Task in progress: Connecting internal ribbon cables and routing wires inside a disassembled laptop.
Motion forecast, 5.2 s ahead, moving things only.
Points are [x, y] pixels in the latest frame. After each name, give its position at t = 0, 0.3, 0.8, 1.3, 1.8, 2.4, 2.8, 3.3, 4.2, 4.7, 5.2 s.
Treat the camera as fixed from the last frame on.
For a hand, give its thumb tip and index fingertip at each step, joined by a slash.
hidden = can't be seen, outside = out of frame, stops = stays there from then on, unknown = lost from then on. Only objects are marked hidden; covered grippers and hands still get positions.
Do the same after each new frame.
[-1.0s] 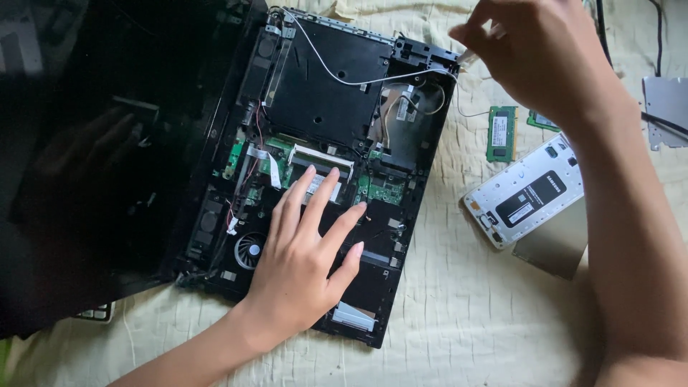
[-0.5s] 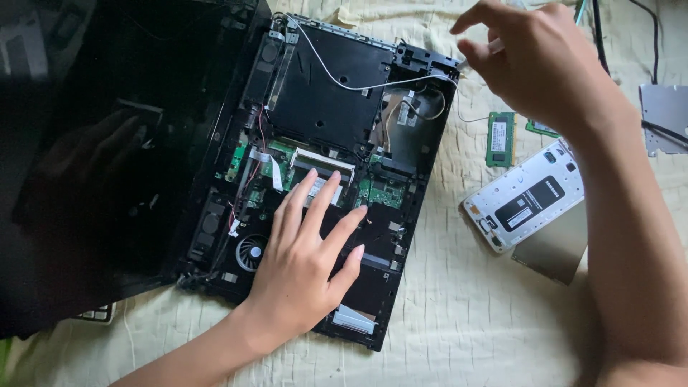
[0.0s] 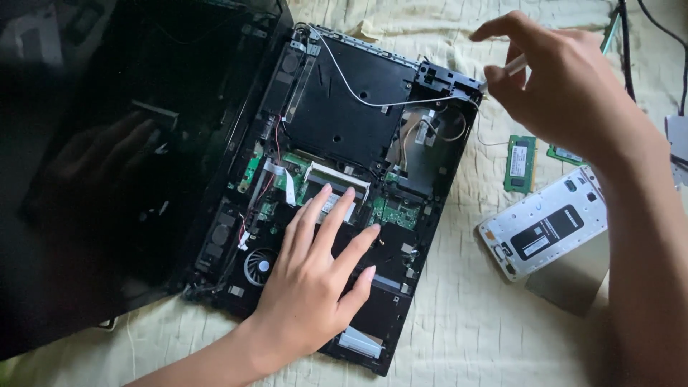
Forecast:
slim silver screwdriver: [514, 66] [514, 74] [521, 72] [518, 72] [524, 70] [524, 70] [524, 73] [516, 71] [527, 64] [528, 67] [515, 71]
right hand: [494, 73]/[478, 37] [486, 64]/[486, 56] [488, 79]/[481, 42] [494, 84]/[477, 47] [489, 78]/[486, 45] [490, 68]/[481, 48] [487, 77]/[482, 57] [490, 81]/[473, 41] [490, 68]/[492, 42] [493, 67]/[492, 74] [487, 75]/[477, 60]

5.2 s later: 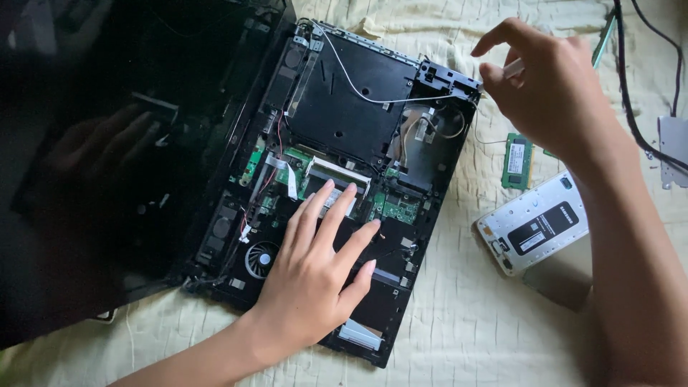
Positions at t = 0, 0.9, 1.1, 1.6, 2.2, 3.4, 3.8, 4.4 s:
slim silver screwdriver: [513, 69] [441, 51] [445, 46] [443, 51] [443, 51] [436, 55] stops
right hand: [485, 73]/[475, 58] [418, 55]/[412, 53] [418, 53]/[414, 46] [417, 58]/[415, 41] [416, 53]/[412, 45] [411, 57]/[402, 37] [416, 62]/[398, 33] [417, 55]/[400, 32]

